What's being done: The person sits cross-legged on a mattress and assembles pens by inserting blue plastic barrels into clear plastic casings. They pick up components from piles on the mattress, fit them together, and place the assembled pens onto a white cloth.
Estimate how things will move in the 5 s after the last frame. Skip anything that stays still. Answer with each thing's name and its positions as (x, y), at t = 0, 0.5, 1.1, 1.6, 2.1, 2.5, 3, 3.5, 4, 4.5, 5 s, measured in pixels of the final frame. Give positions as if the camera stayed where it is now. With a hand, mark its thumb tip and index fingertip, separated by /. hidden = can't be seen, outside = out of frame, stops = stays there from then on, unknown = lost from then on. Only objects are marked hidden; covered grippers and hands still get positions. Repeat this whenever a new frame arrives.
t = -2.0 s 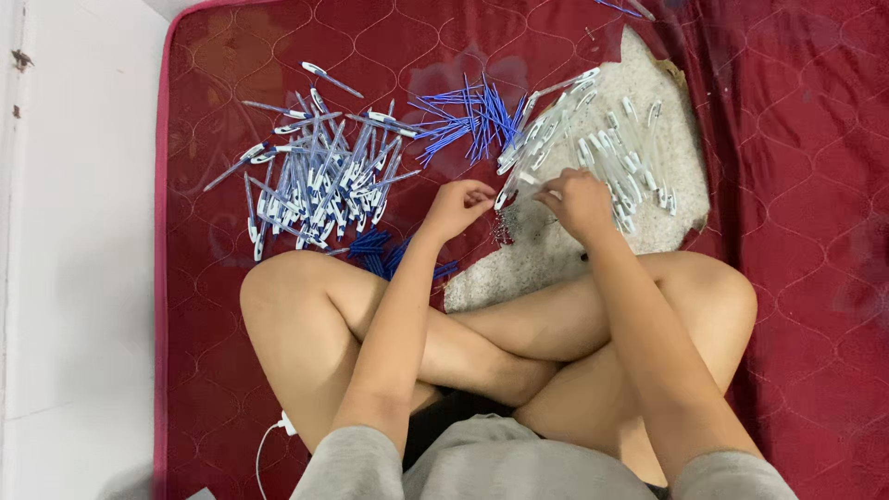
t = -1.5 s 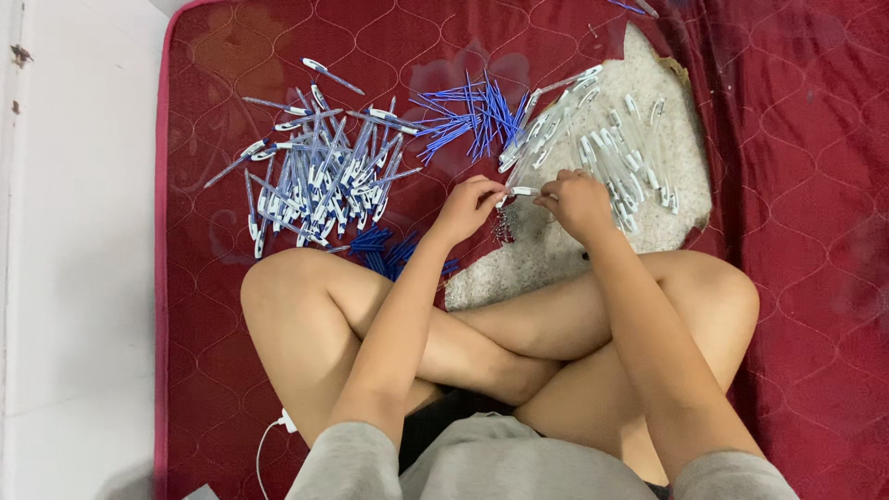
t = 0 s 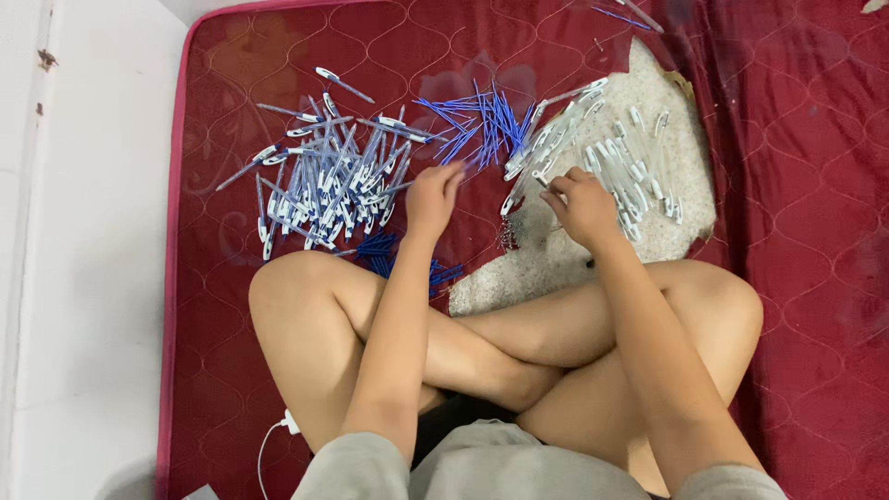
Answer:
clear pen casing with white clip: (547, 185) (547, 187) (525, 208) (523, 213) (523, 209) (522, 214) (523, 218) (519, 214) (530, 203) (525, 211) (527, 211)
thin blue pen refill: (469, 167) (504, 181) (506, 207) (499, 205) (507, 205) (500, 209) (500, 213) hidden hidden hidden hidden
dark blue pen plunger: hidden hidden hidden hidden hidden (474, 207) (485, 209) (487, 210) (492, 209) hidden hidden
left hand: (465, 174)/(464, 169) (483, 187)/(489, 183) (504, 207)/(505, 207) (507, 211)/(486, 204) (438, 245)/(429, 231) (482, 211)/(483, 205) (485, 220)/(485, 208) (506, 219)/(504, 206) (499, 216)/(506, 203) (509, 222)/(498, 220) (512, 223)/(503, 220)
right hand: (544, 196)/(551, 195) (545, 196)/(551, 195) (528, 216)/(531, 208) (533, 222)/(509, 199) (545, 225)/(516, 205) (538, 224)/(511, 207) (533, 224)/(506, 210) (529, 221)/(509, 195) (536, 207)/(534, 196) (528, 211)/(525, 203) (528, 215)/(525, 206)

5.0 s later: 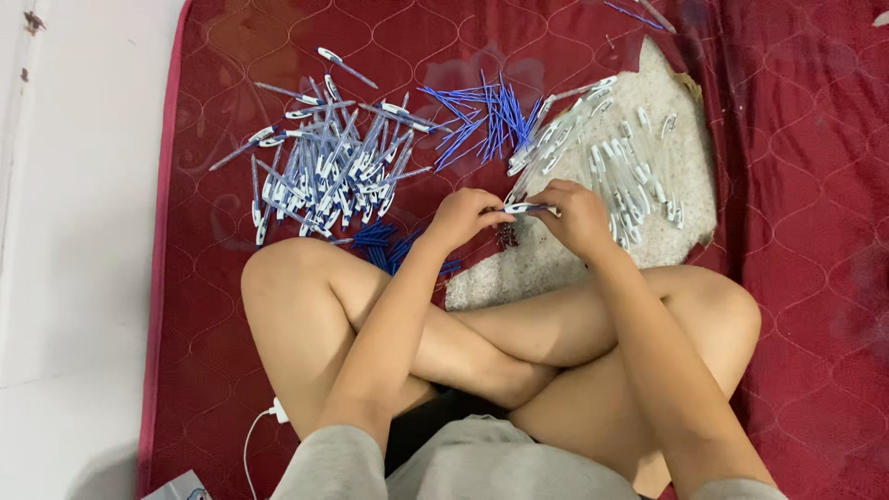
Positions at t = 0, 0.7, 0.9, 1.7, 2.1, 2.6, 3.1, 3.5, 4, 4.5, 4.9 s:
clear pen casing with white clip: (529, 208) (366, 147) hidden hidden hidden hidden hidden hidden hidden hidden hidden
clear pen casing with white clip: hidden hidden hidden hidden (626, 213) (615, 210) (533, 233) (527, 237) (527, 235) (535, 223) (543, 221)
left hand: (514, 220)/(504, 216) (366, 142)/(379, 162) (507, 199)/(489, 198) (503, 232)/(499, 216) (506, 217)/(508, 215) (502, 207)/(502, 206) (496, 236)/(502, 230) (502, 234)/(510, 234) (501, 232)/(507, 232) (496, 186)/(488, 186) (462, 177)/(463, 181)
right hand: (530, 212)/(528, 203) (586, 206)/(597, 198) (594, 206)/(601, 195) (602, 188)/(612, 179) (640, 192)/(619, 180) (591, 200)/(607, 200) (527, 231)/(524, 224) (522, 239)/(519, 228) (522, 241)/(519, 225) (520, 227)/(515, 218) (526, 225)/(524, 219)

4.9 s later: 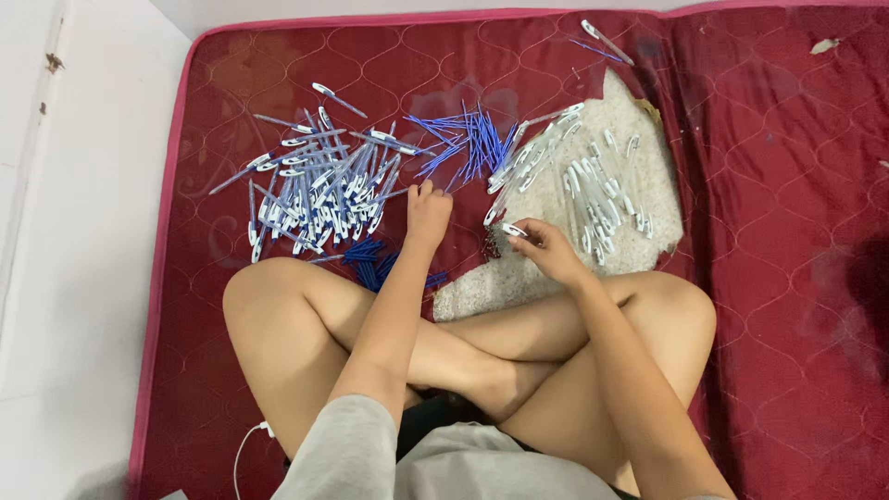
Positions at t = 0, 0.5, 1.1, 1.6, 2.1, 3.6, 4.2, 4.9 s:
clear pen casing with white clip: (522, 233) (532, 229) (528, 230) (518, 239) (508, 242) (504, 235) (502, 237) (509, 242)
thin blue pen refill: (453, 181) (471, 215) (493, 228) (493, 238) (480, 231) (479, 228) (479, 234) hidden
dark blue pen plunger: hidden hidden hidden hidden hidden (458, 228) (462, 234) (481, 245)
left hand: (447, 195)/(448, 199) (449, 229)/(456, 225) (467, 232)/(479, 225) (477, 236)/(487, 231) (436, 235)/(422, 225) (455, 234)/(456, 230) (461, 235)/(462, 232) (487, 248)/(490, 240)

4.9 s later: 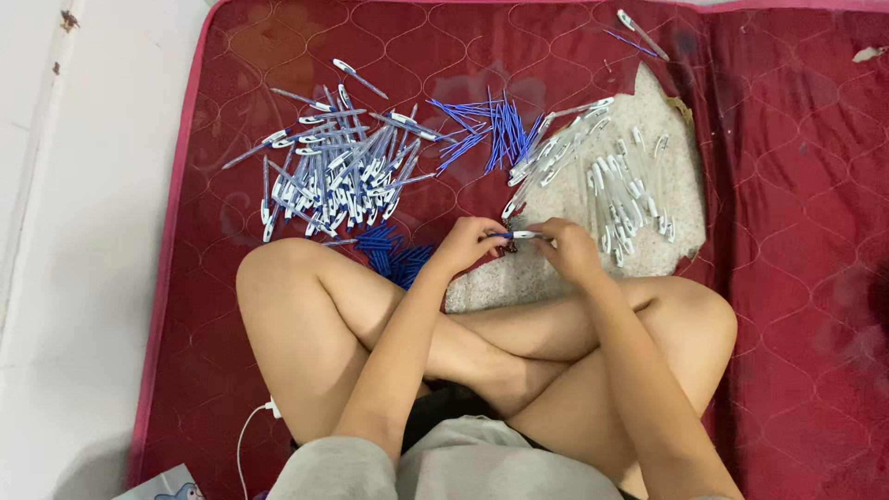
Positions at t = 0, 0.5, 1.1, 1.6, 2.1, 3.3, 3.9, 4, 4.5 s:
clear pen casing with white clip: (531, 235) (530, 239) (527, 231) (390, 185) (410, 198) (410, 198) (410, 198) (410, 198) hidden
left hand: (506, 240)/(509, 232) (515, 242)/(504, 240) (512, 233)/(504, 232) (386, 178)/(401, 186) (504, 239)/(502, 235) (515, 226)/(519, 222) (518, 232)/(520, 226) (519, 236)/(517, 226) (449, 179)/(437, 169)
right hand: (532, 238)/(527, 229) (523, 243)/(519, 229) (531, 238)/(527, 213) (588, 232)/(600, 221) (594, 225)/(604, 213) (533, 233)/(538, 227) (534, 236)/(537, 229) (531, 238)/(532, 231) (529, 225)/(538, 226)

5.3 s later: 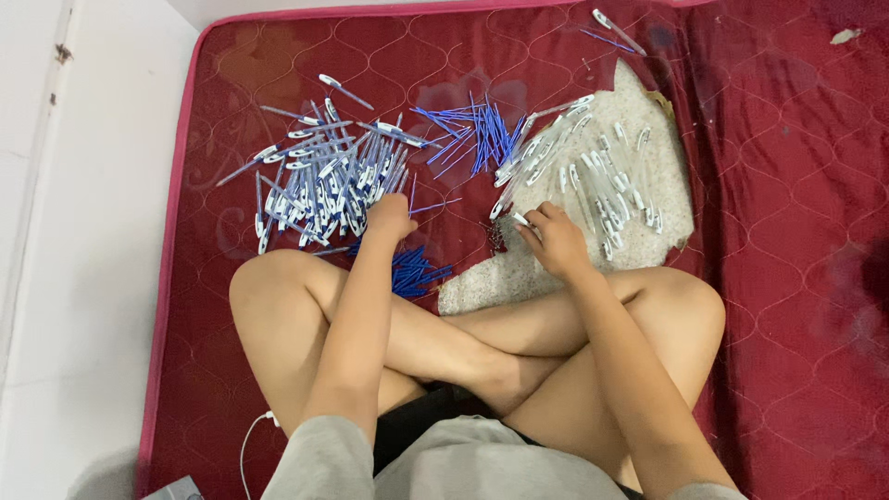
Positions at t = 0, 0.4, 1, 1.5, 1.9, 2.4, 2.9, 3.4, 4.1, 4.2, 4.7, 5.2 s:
clear pen casing with white clip: (525, 222) (522, 222) (531, 214) (533, 212) (532, 211) (503, 235) (508, 232) (508, 223) (506, 227) (506, 226) (504, 232) (513, 233)
thin blue pen refill: (413, 193) (413, 170) (497, 215) (499, 213) (498, 212) (490, 232) (489, 227) (494, 221) hidden hidden hidden hidden
left hand: (416, 224)/(404, 215) (413, 201)/(401, 188) (471, 221)/(476, 221) (474, 221)/(476, 218) (471, 219)/(475, 217) (488, 235)/(488, 233) (442, 246)/(428, 226) (439, 234)/(430, 230) (477, 232)/(472, 229) (477, 234)/(472, 230) (492, 234)/(494, 231) (492, 237)/(501, 228)
right hand: (517, 228)/(526, 226) (516, 231)/(524, 230) (524, 220)/(527, 210) (527, 217)/(529, 209) (527, 218)/(529, 208) (501, 243)/(502, 231) (518, 237)/(503, 230) (520, 229)/(506, 221) (515, 231)/(503, 225) (516, 231)/(503, 225) stops

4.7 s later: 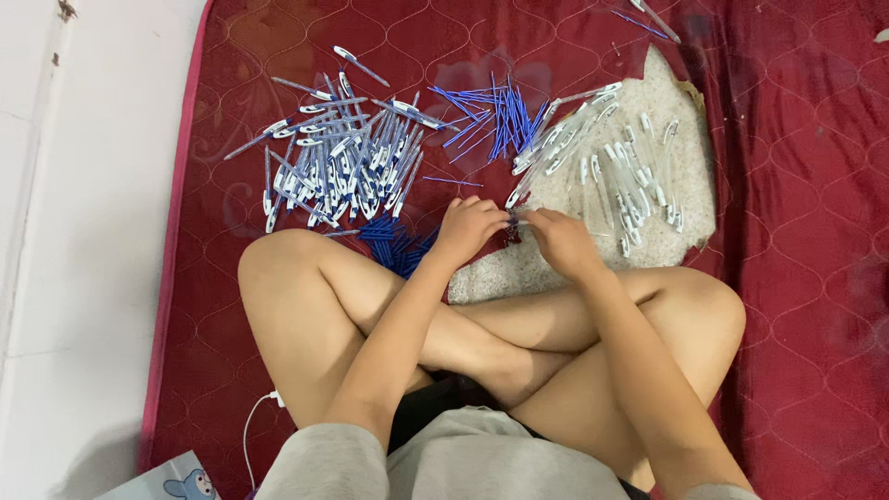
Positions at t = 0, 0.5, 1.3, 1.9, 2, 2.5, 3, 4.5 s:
clear pen casing with white clip: (521, 221) (531, 222) (526, 232) (526, 226) (526, 224) (396, 150) hidden hidden
left hand: (508, 222)/(510, 220) (509, 226)/(518, 217) (513, 236)/(507, 230) (510, 205)/(501, 234) (510, 204)/(506, 228) (389, 153)/(402, 174) (500, 233)/(501, 219) (506, 228)/(505, 221)
right hand: (530, 225)/(519, 218) (529, 226)/(523, 215) (520, 238)/(518, 228) (514, 240)/(516, 220) (518, 233)/(517, 213) (575, 211)/(596, 177) (580, 216)/(580, 213) (536, 227)/(533, 218)

